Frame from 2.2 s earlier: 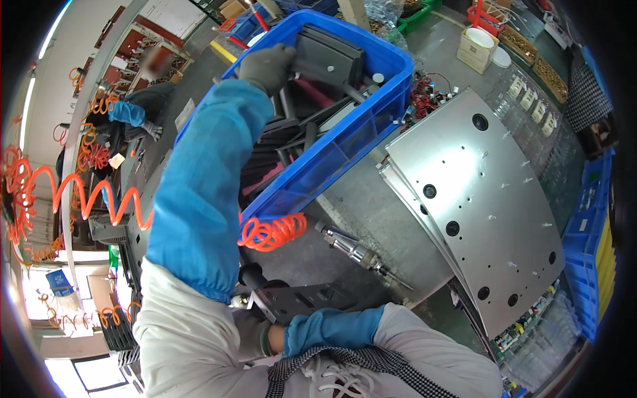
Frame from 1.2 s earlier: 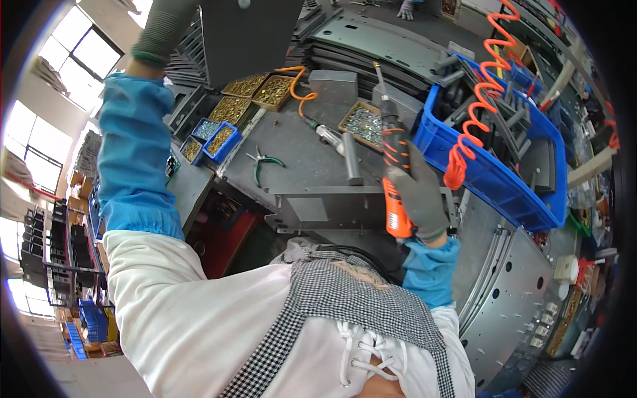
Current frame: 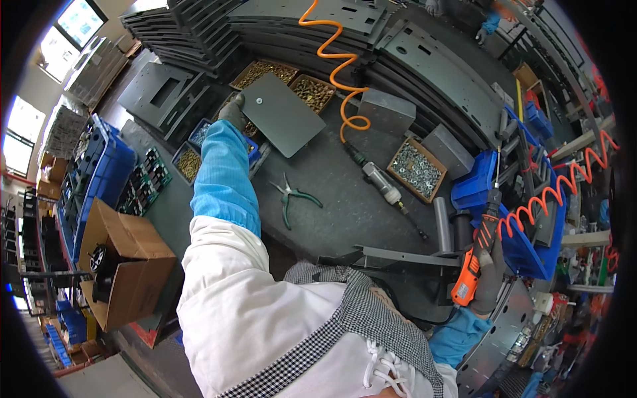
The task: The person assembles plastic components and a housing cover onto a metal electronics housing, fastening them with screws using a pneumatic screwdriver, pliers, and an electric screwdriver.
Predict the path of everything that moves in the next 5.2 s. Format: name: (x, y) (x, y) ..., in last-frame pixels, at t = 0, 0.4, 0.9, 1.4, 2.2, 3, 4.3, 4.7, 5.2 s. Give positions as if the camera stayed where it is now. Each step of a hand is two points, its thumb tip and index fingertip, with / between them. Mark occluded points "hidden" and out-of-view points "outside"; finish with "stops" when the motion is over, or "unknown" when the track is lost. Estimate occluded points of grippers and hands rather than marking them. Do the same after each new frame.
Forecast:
gray cover plate with knob: (282, 113) (292, 100) (290, 97) (292, 95) (307, 102) (416, 248) (415, 247) (430, 248) (434, 234)
orange and black electric screwdriver: (482, 244) (483, 236) (480, 238) (481, 240) (481, 252) (481, 279) (474, 284) (458, 320) (404, 358)
gray metal housing with spindles: (403, 264) (403, 264) (403, 264) (403, 264) (403, 264) (403, 264) (398, 278) (406, 288) (410, 293)
left hand: (239, 92)/(243, 97) (251, 93)/(254, 96) (275, 105)/(275, 108) (303, 110)/(304, 114) (278, 71)/(276, 76) (422, 206)/(412, 215) (430, 230)/(421, 201) (431, 244)/(420, 254) (429, 239)/(421, 239)
right hand: (483, 255)/(488, 231) (483, 252)/(490, 227) (482, 254)/(488, 228) (481, 255)/(488, 227) (482, 265)/(487, 238) (470, 298)/(489, 264) (467, 293)/(489, 264) (482, 320)/(507, 287) (394, 375)/(412, 344)

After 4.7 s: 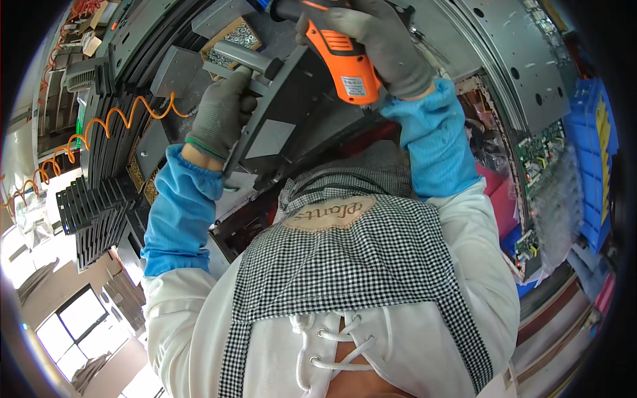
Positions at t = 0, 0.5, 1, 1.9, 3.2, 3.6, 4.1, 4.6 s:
gray cover plate with knob: (234, 76) (218, 69) (218, 69) (216, 69) (229, 78) stops
orange and black electric screwdriver: (336, 52) (400, 150) (378, 173) (382, 191) (404, 198) (417, 198) (420, 168) (398, 162)
gray metal housing with spindles: (289, 109) (301, 103) (308, 104) (313, 98) (341, 100) stops
left hand: (245, 68)/(254, 82) (239, 70)/(247, 76) (239, 66)/(247, 72) (238, 66)/(247, 73) (238, 109)/(253, 85) (260, 124)/(278, 110) (304, 148)/(290, 134) (302, 114)/(292, 98)
right hand: (332, 12)/outside (416, 178)/(388, 128) (387, 197)/(360, 151) (378, 202)/(358, 180) (420, 223)/(380, 186) (435, 203)/(395, 190) (431, 190)/(401, 149) (406, 178)/(383, 150)

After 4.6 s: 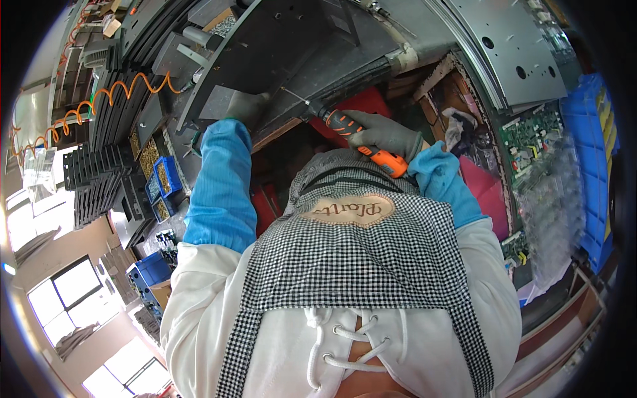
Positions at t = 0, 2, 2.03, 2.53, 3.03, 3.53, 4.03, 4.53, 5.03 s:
orange and black electric screwdriver: (350, 131) (328, 135) (328, 135) (325, 133) (326, 131) (335, 132) (310, 126) stops
gray metal housing with spindles: (254, 58) (249, 63) (249, 63) (250, 64) (252, 62) (256, 61) (257, 55) (259, 53) (269, 41)
left hand: (270, 91)/(264, 77) (221, 51)/(225, 50) (220, 51)/(225, 50) (221, 57)/(224, 58) (222, 60)/(224, 65) (197, 61)/(203, 69) (221, 75)/(213, 79) stops
right hand: (354, 145)/(340, 122) (330, 156)/(322, 123) (329, 155)/(321, 123) (323, 152)/(319, 117) (323, 147)/(318, 114) (331, 155)/(323, 115) (307, 146)/(300, 102) (297, 143)/(290, 105) (297, 143)/(285, 115)

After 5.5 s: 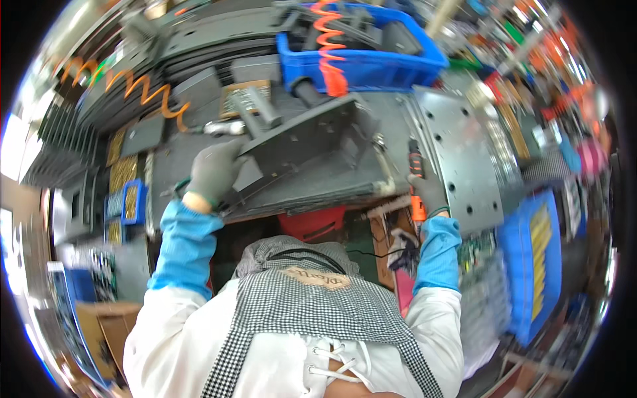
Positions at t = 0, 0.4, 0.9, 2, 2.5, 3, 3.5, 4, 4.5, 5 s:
gray cover plate with knob: (247, 119) (261, 118) (263, 118) (153, 359) outside outside outside outside outside hidden
orange and black electric screwdriver: (416, 179) (410, 147) hidden (411, 152) stops
gray metal housing with spindles: (304, 144) (319, 149) (311, 144) (207, 339) outside outside outside outside stops
gray metal housing with cutout: (75, 207) (75, 207) (75, 207) (75, 207) (75, 207) (75, 207) (75, 207) (75, 207) (75, 207) (51, 228)
left hand: (243, 158)/(240, 149) (257, 151)/(258, 146) (259, 150)/(259, 145) outside/(167, 388) outside outside outside outside (121, 274)/(117, 263) (55, 225)/(57, 224)
right hand: (411, 177)/(417, 158) (398, 102)/(402, 85) (318, 123)/(315, 113) (200, 324)/(184, 323) outside (172, 394)/(161, 391) (226, 362)/(219, 355) (227, 344)/(224, 334) (249, 273)/(248, 262) (224, 200)/(223, 198)

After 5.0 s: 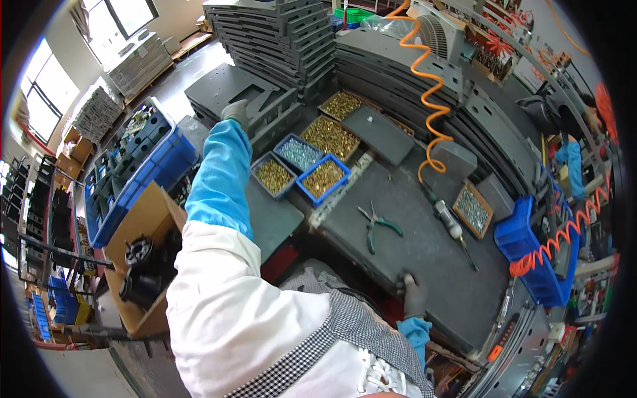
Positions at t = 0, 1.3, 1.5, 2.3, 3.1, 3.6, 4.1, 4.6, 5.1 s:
gray metal housing with cutout: (237, 98) (259, 60) (296, 77) (462, 236) (466, 253) (457, 238) (454, 242) (460, 255) (460, 255)
black spoked plastic ring: (208, 230) (208, 230) (208, 230) (208, 230) (208, 230) (208, 230) (215, 227) (280, 253) (388, 265)
black flanged plastic spindle: (139, 254) (139, 254) (139, 254) (139, 254) (139, 254) (139, 254) (139, 254) (139, 254) (176, 228)
left hand: (244, 101)/(246, 103) (286, 81)/(277, 82) (322, 138)/(313, 132) (373, 178)/(381, 170) (386, 224)/(388, 219) (186, 189)/(181, 177) (217, 237)/(213, 232) (258, 266)/(264, 258) (177, 237)/(167, 226)
right hand: (404, 277)/(401, 272) (428, 204)/(428, 200) (386, 116)/(375, 113) (472, 263)/(485, 262) (479, 265)/(477, 255) (461, 230)/(468, 206) (465, 228)/(472, 203) (369, 276)/(372, 246) (398, 271)/(400, 255)

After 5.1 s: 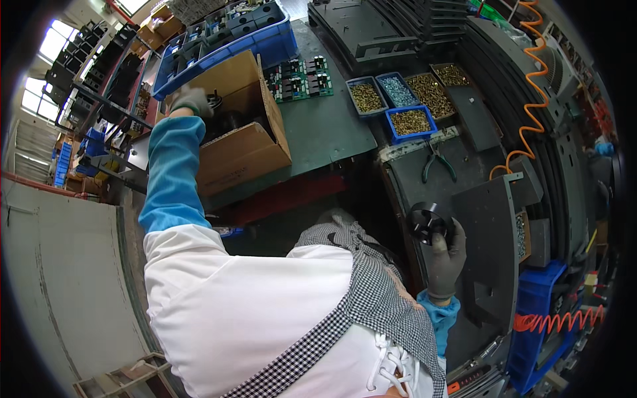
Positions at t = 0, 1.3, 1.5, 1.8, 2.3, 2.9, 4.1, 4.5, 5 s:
black spoked plastic ring: (430, 223) (456, 286) (455, 288) (455, 282) (445, 281) (435, 284) (443, 277) (458, 255) (458, 253)
black flanged plastic spindle: (209, 105) (413, 237) (413, 259) (423, 260) (412, 268) (406, 266) (425, 269) (422, 261) (416, 257)
left hand: (207, 113)/(199, 100) (425, 211)/(427, 243) (420, 248)/(419, 258) (410, 282)/(431, 272) (395, 280)/(427, 265) (389, 280)/(420, 263) (409, 293)/(462, 237) (428, 276)/(458, 223) (438, 263)/(450, 228)
right hand: (437, 235)/(444, 219) (444, 298)/(456, 284) (443, 300)/(453, 286) (453, 297)/(455, 278) (457, 289)/(447, 277) (444, 290)/(432, 281) (404, 285)/(463, 256) (423, 278)/(467, 257) (430, 267)/(464, 244)

